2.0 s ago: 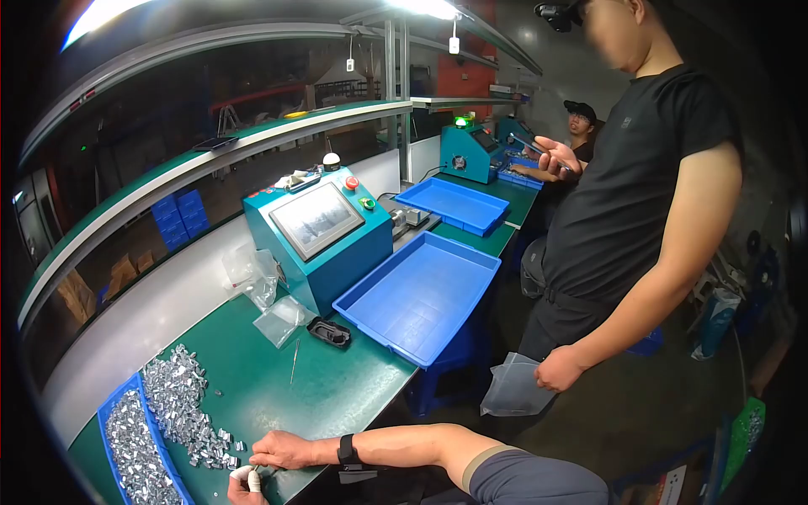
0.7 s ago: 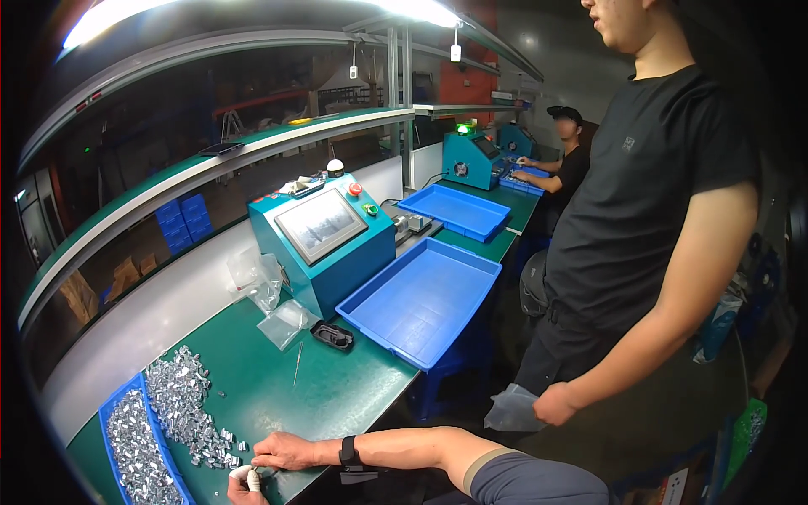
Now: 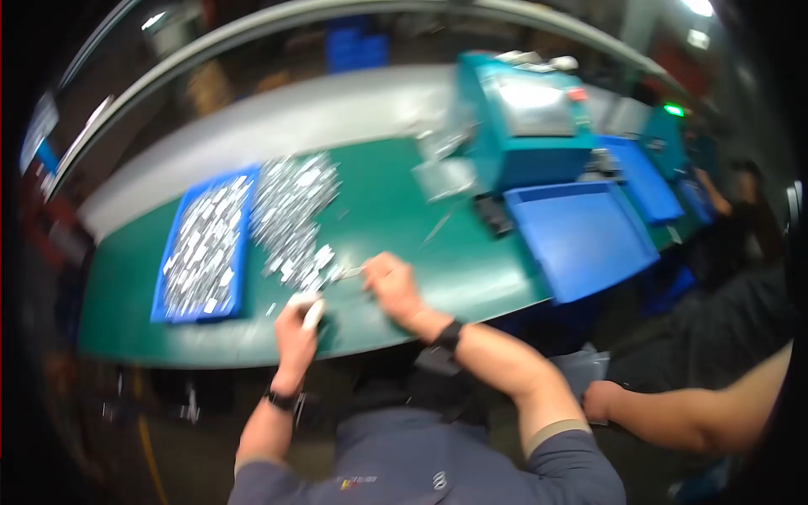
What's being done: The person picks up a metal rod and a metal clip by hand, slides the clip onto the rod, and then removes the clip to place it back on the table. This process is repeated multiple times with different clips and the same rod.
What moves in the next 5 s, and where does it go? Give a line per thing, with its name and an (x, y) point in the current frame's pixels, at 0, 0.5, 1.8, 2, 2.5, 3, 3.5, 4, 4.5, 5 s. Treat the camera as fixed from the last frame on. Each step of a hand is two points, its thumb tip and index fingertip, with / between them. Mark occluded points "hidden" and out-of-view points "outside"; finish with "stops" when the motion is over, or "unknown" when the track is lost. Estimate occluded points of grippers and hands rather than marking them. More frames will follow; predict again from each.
thin metal rod: (351, 271) (355, 211) (334, 240) (325, 284) (325, 321) (322, 317) (318, 315) (328, 281) (330, 257) (319, 273)
small silver metal clip: hidden hidden (328, 242) (317, 291) (320, 327) (316, 328) (311, 324) (294, 311) hidden hidden
left hand: (318, 304)/(318, 301) (183, 269)/(177, 262) (326, 247)/(325, 239) (312, 297)/(309, 289) (319, 331)/(316, 325) (318, 330)/(311, 324) (314, 328)/(307, 323) (294, 319)/(290, 313) (258, 288)/(249, 278) (304, 296)/(298, 279)
right hand: (367, 263)/(365, 275) (370, 200)/(369, 217) (339, 229)/(343, 249) (327, 275)/(341, 294) (333, 319)/(345, 315) (330, 313)/(338, 313) (324, 312)/(333, 309) (336, 274)/(341, 282) (343, 245)/(346, 259) (335, 262)/(337, 270)

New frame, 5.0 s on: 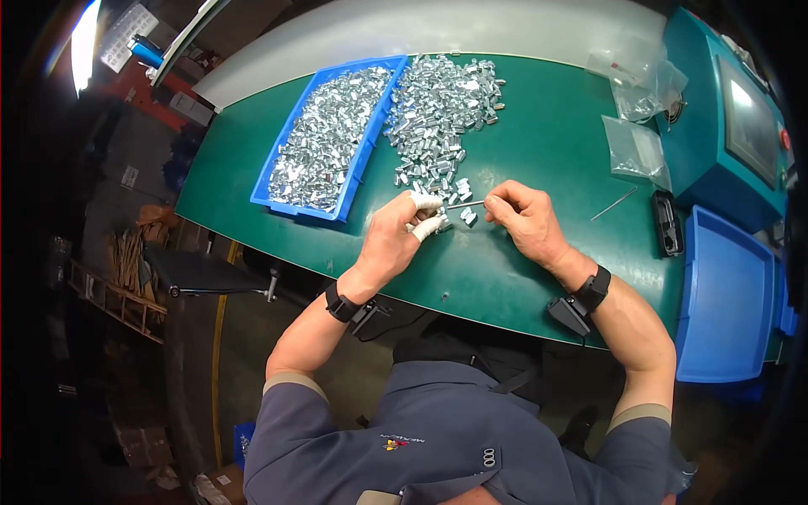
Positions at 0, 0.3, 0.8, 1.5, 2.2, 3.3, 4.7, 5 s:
thin metal rod: (466, 205) (470, 205) (468, 210) (459, 233) (473, 194) (471, 197) (464, 196) (463, 198)
small silver metal clip: (442, 210) (452, 210) (457, 215) (455, 235) hidden hidden hidden hidden
small silver metal clip: hidden hidden hidden hidden (414, 156) (456, 194) hidden hidden
small silver metal clip: hidden hidden hidden hidden hidden hidden (402, 188) (444, 201)
left hand: (439, 223)/(439, 202) (449, 222)/(452, 205) (454, 223)/(459, 206) (455, 243)/(459, 227) (411, 166)/(416, 149) (455, 192)/(452, 186) (399, 194)/(396, 184) (440, 211)/(441, 197)
right hand: (490, 200)/(489, 207) (490, 201)/(491, 209) (487, 202)/(487, 207) (471, 222)/(476, 240) (492, 188)/(491, 207) (489, 193)/(488, 217) (485, 198)/(481, 206) (485, 202)/(482, 207)

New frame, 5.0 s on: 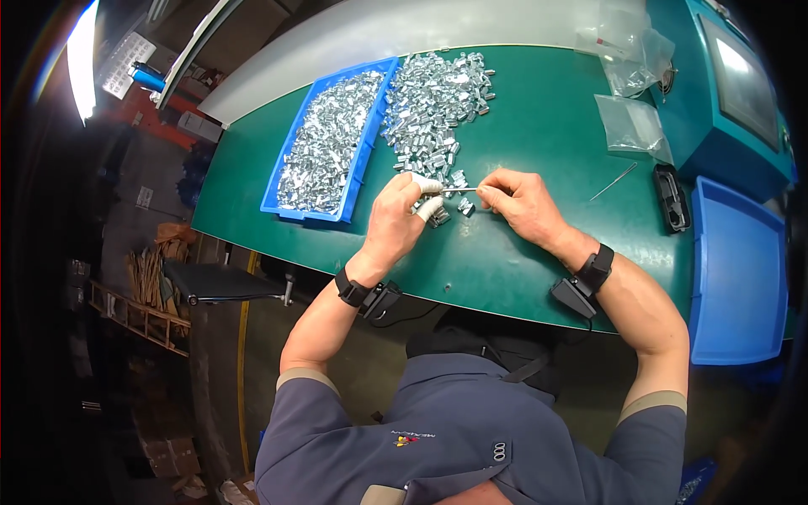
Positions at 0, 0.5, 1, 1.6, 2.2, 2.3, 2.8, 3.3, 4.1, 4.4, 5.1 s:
thin metal rod: (461, 189) (464, 202) (464, 209) (464, 189) (462, 187) (462, 191) (465, 198) (471, 180) (464, 178) (463, 182) (463, 184)
small silver metal clip: (442, 193) (455, 202) (462, 211) hidden hidden hidden hidden hidden hidden hidden hidden
small silver metal clip: hidden hidden hidden (400, 167) (446, 189) (446, 191) (463, 199) hidden hidden hidden hidden
small silver metal clip: hidden hidden hidden hidden hidden hidden hidden hidden (446, 180) (444, 181) (421, 186)
left hand: (439, 204)/(438, 190) (450, 208)/(453, 194) (456, 218)/(460, 205) (397, 174)/(396, 165) (441, 198)/(439, 187) (443, 199)/(441, 188) (460, 205)/(460, 195) (365, 170)/(361, 155) (438, 181)/(438, 174) (436, 179)/(436, 174) (411, 183)/(410, 176)
right hand: (482, 191)/(481, 196) (481, 198)/(487, 209) (474, 202)/(484, 226) (483, 184)/(487, 208) (481, 186)/(482, 198) (481, 192)/(485, 200) (477, 194)/(484, 217) (490, 175)/(493, 200) (484, 179)/(485, 194) (482, 181)/(484, 196) (482, 178)/(484, 205)

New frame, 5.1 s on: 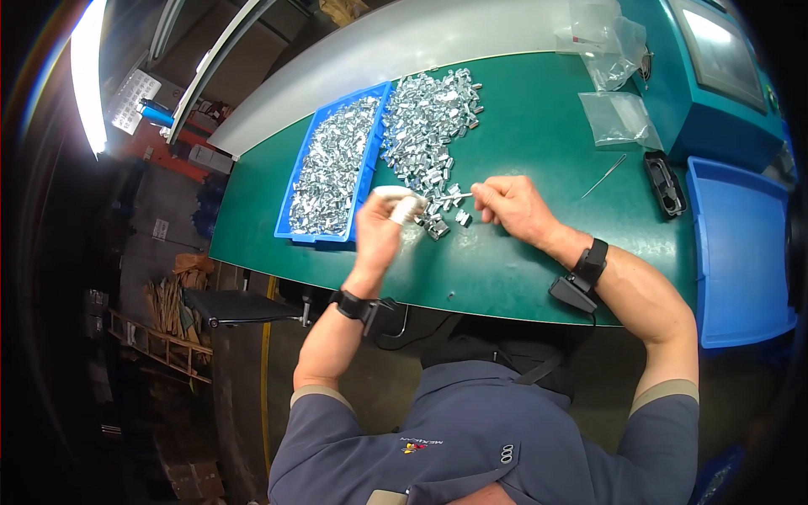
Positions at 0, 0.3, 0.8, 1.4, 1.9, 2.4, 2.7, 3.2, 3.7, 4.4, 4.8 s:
thin metal rod: (458, 196) (468, 186) (457, 198) (455, 210) (460, 203) (464, 192) (453, 207) (461, 200) (467, 214) (469, 193) (458, 198)
small silver metal clip: hidden hidden (406, 218) (442, 216) (418, 212) hidden hidden hidden hidden hidden hidden
small silver metal clip: hidden hidden hidden hidden hidden (417, 196) (430, 195) (446, 204) (463, 215) hidden hidden
left hand: (411, 200)/(410, 193) (380, 206)/(374, 188) (403, 225)/(401, 214) (438, 222)/(438, 211) (412, 216)/(411, 207) (417, 202)/(409, 194) (424, 195)/(425, 189) (442, 206)/(441, 199) (458, 219)/(457, 213) (405, 220)/(403, 201) (415, 241)/(414, 229)
right hand: (475, 188)/(481, 213) (483, 178)/(488, 202) (475, 193)/(477, 207) (471, 200)/(476, 215) (471, 196)/(481, 221) (479, 182)/(486, 206) (471, 197)/(476, 214) (474, 190)/(476, 205) (467, 201)/(480, 230) (480, 178)/(487, 207) (474, 192)/(478, 212)

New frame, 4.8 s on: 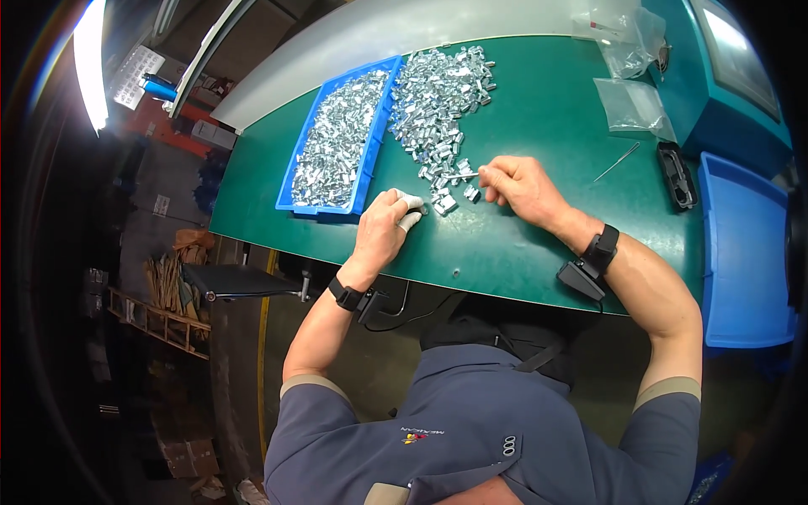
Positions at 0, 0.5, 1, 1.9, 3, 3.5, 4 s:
thin metal rod: (466, 174) (459, 198) (467, 201) (457, 204) (481, 160) (472, 171) (456, 192)
small silver metal clip: (423, 210) (447, 206) (462, 204) hidden hidden hidden hidden
small silver metal clip: hidden hidden hidden (430, 183) (393, 177) hidden hidden
small silver metal clip: hidden hidden hidden hidden hidden (431, 194) (448, 197)
left hand: (419, 217)/(419, 204) (442, 213)/(438, 203) (459, 211)/(454, 201) (426, 189)/(428, 178) (390, 177)/(387, 168) (427, 202)/(430, 185) (448, 205)/(445, 192)
right hand: (482, 168)/(485, 189) (475, 186)/(478, 198) (470, 189)/(479, 211) (472, 193)/(475, 205) (490, 150)/(493, 179) (487, 156)/(492, 182) (472, 182)/(476, 197)

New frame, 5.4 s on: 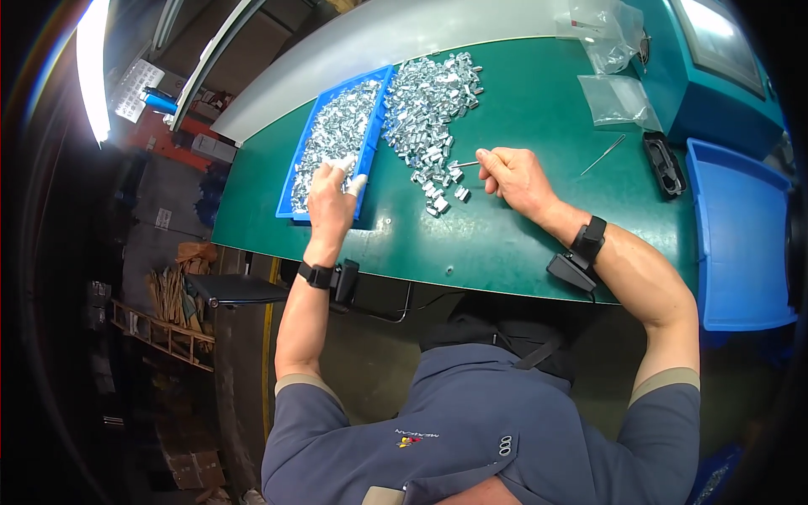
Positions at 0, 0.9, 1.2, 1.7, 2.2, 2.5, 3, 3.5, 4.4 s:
thin metal rod: (466, 164) (449, 185) (452, 194) (465, 155) (450, 178) (452, 178) (454, 181) (449, 190) (456, 185)
small silver metal clip: hidden (431, 189) (448, 194) hidden hidden hidden hidden hidden hidden
small silver metal clip: hidden hidden hidden hidden (418, 184) (438, 183) (437, 188) hidden hidden
small silver metal clip: hidden hidden hidden (429, 210) (429, 210) (429, 209) (428, 209) (428, 208) (446, 191)
left hand: (368, 181)/(360, 163) (427, 195)/(427, 186) (441, 194)/(441, 185) (345, 168)/(337, 156) (414, 187)/(410, 179) (434, 191)/(431, 181) (425, 190)/(424, 181) (427, 214)/(426, 203) (439, 194)/(436, 183)
right hand: (478, 151)/(486, 179) (465, 177)/(469, 192) (461, 183)/(468, 202) (480, 148)/(483, 174) (469, 172)/(473, 187) (468, 174)/(473, 188) (467, 171)/(475, 195) (466, 181)/(473, 196) (472, 170)/(481, 193)

